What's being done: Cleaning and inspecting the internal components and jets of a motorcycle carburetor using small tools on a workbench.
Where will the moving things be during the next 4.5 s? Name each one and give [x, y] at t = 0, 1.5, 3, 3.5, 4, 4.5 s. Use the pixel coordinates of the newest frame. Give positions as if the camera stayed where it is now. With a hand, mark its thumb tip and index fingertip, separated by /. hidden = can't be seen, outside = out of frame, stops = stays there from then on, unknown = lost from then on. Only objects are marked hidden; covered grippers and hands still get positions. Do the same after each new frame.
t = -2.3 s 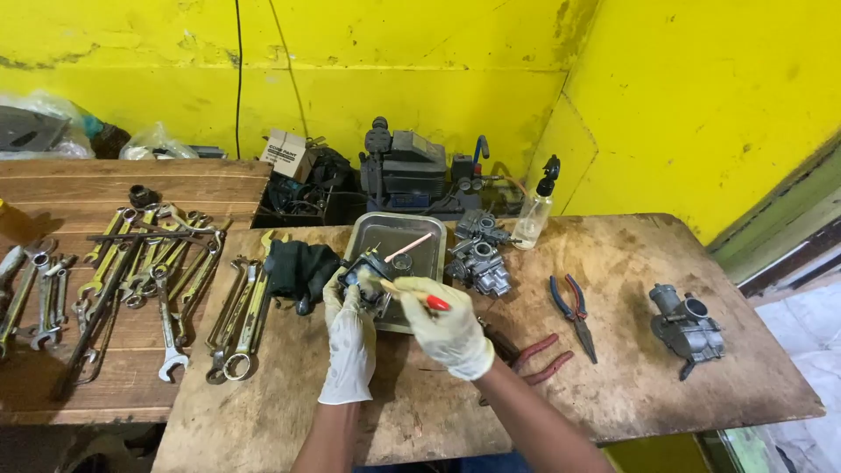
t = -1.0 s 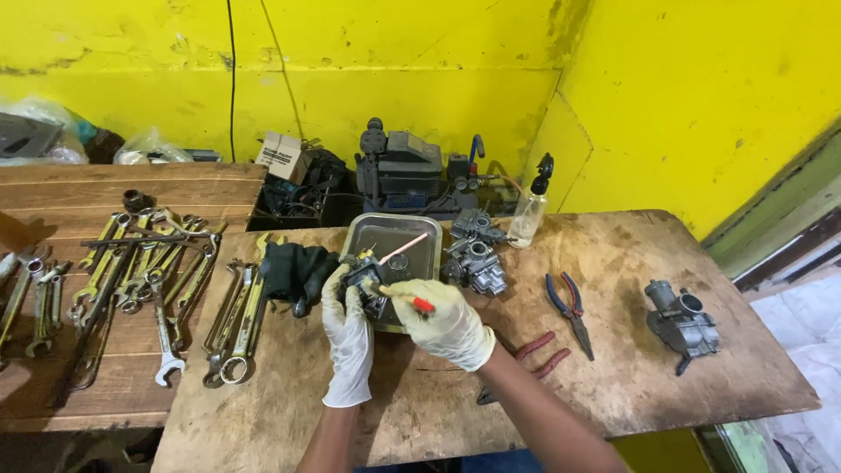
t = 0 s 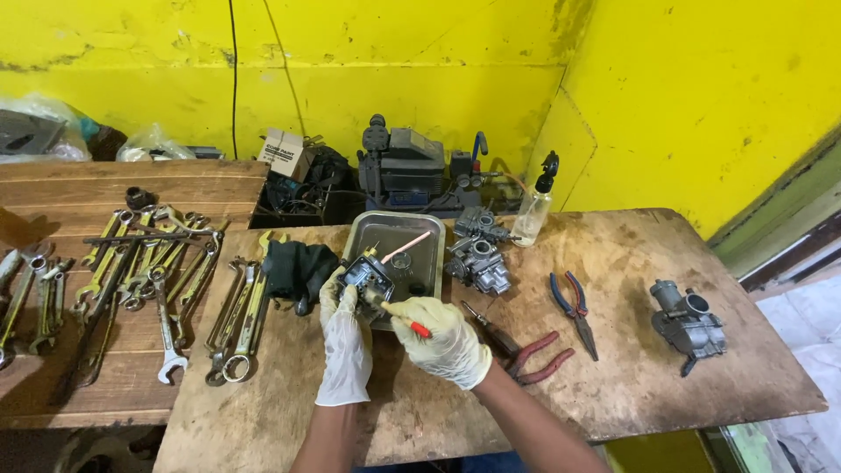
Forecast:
open carburetor body: [365, 282] [363, 277] [385, 234] stops
left hand: [350, 279]/[341, 265] [344, 273]/[329, 258] [395, 244]/[400, 231] stops
right hand: [391, 318]/[388, 313] [431, 347]/[409, 309] [432, 310]/[433, 279] [465, 296]/[503, 260] [460, 291]/[502, 254] [466, 296]/[488, 269]

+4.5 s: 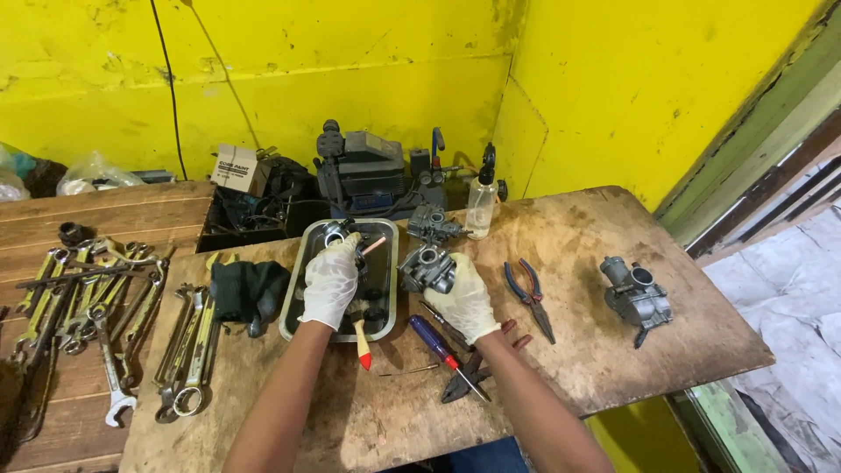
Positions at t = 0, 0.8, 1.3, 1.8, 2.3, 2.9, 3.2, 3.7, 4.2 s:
silver assembled carburetor: [428, 269] [445, 258] [428, 268] stops
left hand: [349, 252]/[357, 239] [352, 251]/[358, 241] [355, 250]/[358, 243] [358, 248]/[358, 241] [341, 249]/[354, 237] [345, 247]/[359, 228] [363, 237]/[353, 212] [339, 254]/[323, 208] [320, 263]/[317, 240]
right hand: [426, 295]/[445, 265] [443, 279]/[461, 247] [433, 292]/[439, 252] [437, 295]/[442, 239] [441, 287]/[444, 240] [441, 284]/[445, 241] [452, 287]/[446, 243] [471, 259]/[470, 236] [465, 264]/[467, 244]

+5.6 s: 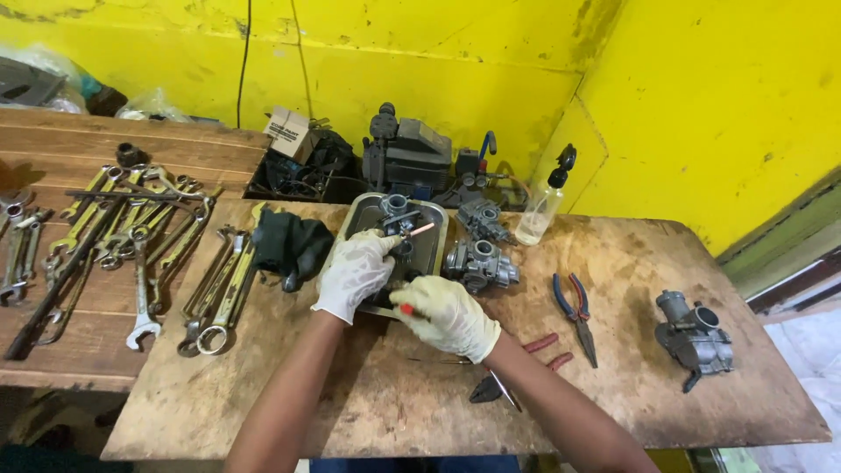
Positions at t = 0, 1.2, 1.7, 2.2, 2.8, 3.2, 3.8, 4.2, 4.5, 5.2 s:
small wooden paintbrush with red tip: [401, 304] [404, 255] [404, 256] [407, 256] [408, 255] [408, 253] [408, 252] [408, 246] [409, 246] [388, 251]
left hand: [390, 261]/[399, 244] [383, 258]/[382, 258] [378, 260]/[385, 256] [372, 258]/[386, 252] [374, 260]/[391, 241] [376, 260]/[377, 263] [375, 261]/[391, 251] [388, 260]/[376, 263] [374, 260]/[376, 262] [385, 253]/[377, 253]
right hand: [398, 307]/[397, 301] [402, 252]/[405, 252] [401, 253]/[402, 252] [402, 250]/[404, 252] [404, 255]/[408, 258] [404, 253]/[408, 256] [406, 251]/[409, 256] [406, 242]/[406, 250] [409, 242]/[406, 241] [396, 251]/[389, 248]

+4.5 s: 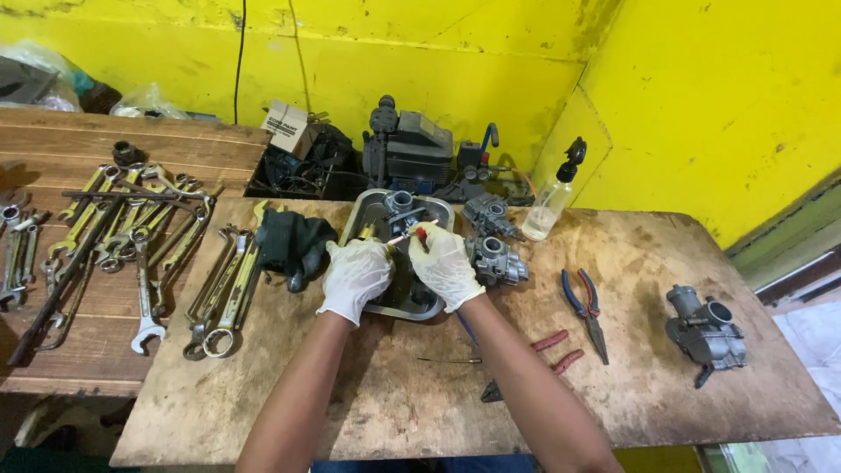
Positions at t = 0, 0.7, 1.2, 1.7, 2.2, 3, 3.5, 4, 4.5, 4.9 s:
small wooden paintbrush with red tip: [415, 243] [394, 248] [386, 254] [384, 255] [403, 253] [410, 248] [408, 252] stops
left hand: [379, 257]/[381, 259] [391, 251]/[382, 251] [369, 254]/[380, 248] [369, 258]/[380, 246] [369, 248]/[381, 229] [401, 268]/[397, 234] [409, 254]/[404, 235] [403, 266]/[401, 247] stops
right hand: [415, 239]/[411, 238] [401, 248]/[394, 245] [398, 257]/[390, 249] [398, 256]/[392, 253] [391, 250]/[396, 256] [392, 255]/[398, 254] [394, 261]/[395, 258] [402, 255]/[402, 258] [396, 260]/[402, 257] [395, 264]/[403, 260]

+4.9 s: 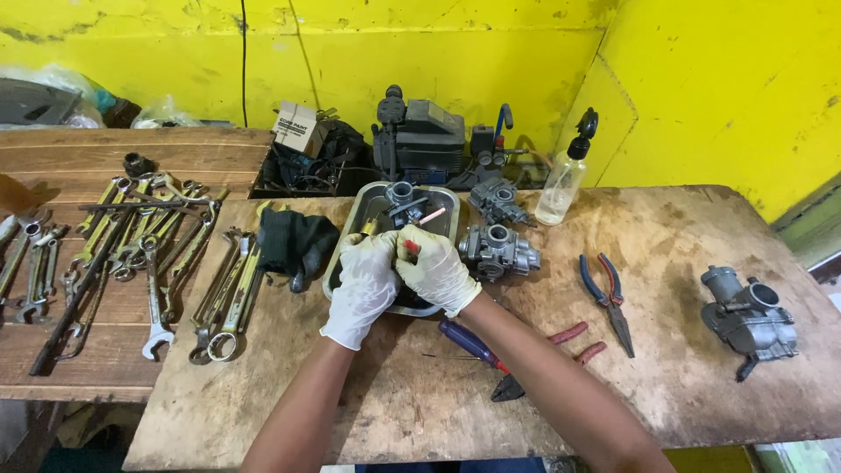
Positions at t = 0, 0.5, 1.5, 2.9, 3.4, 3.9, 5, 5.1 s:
small wooden paintbrush with red tip: [406, 247] [410, 240] [416, 233] [418, 230] [413, 246] [413, 244] [412, 253] [423, 239]
small dark round carburetor cap: [391, 245] [389, 244] [381, 246] [382, 247] [384, 254] [390, 253] [357, 235] [358, 235]
left hand: [403, 261]/[404, 238] [392, 258]/[396, 233] [386, 245]/[394, 228] [401, 245]/[388, 239] [405, 248]/[390, 246] [403, 248]/[396, 245] [390, 231]/[384, 227] [346, 213]/[379, 227]
right hand: [398, 259]/[406, 255] [402, 254]/[410, 249] [411, 246]/[410, 238] [403, 237]/[403, 237] [389, 244]/[395, 252] [392, 249]/[399, 256] [406, 256]/[402, 252] [410, 246]/[404, 241]

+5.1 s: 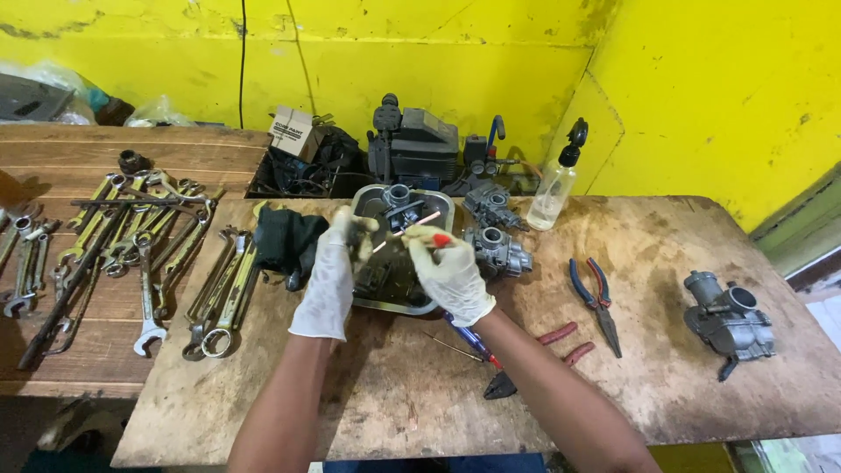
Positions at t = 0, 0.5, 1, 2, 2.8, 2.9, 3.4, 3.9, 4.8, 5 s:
small wooden paintbrush with red tip: [420, 239] [420, 245] [416, 257] [434, 236] [429, 238] [426, 238] [416, 271] [411, 273] [411, 269] [412, 261]
small dark round carburetor cap: [357, 233] [369, 235] [368, 240] [376, 231] [363, 232] [359, 232] [327, 228] [329, 230] [333, 234] [331, 225]
left hand: [347, 211]/[378, 226] [356, 205]/[380, 227] [366, 214]/[378, 228] [381, 219]/[382, 216] [360, 213]/[364, 208] [356, 209]/[359, 206] [335, 228]/[345, 214] [350, 268]/[360, 254] [345, 240]/[346, 224] [346, 229]/[340, 214]
right hand: [408, 245]/[401, 240] [402, 242]/[401, 235] [389, 253]/[388, 252] [420, 232]/[418, 225] [412, 239]/[412, 235] [417, 239]/[419, 234] [420, 268]/[407, 258] [415, 273]/[405, 262] [408, 265]/[404, 262] [404, 261]/[402, 257]

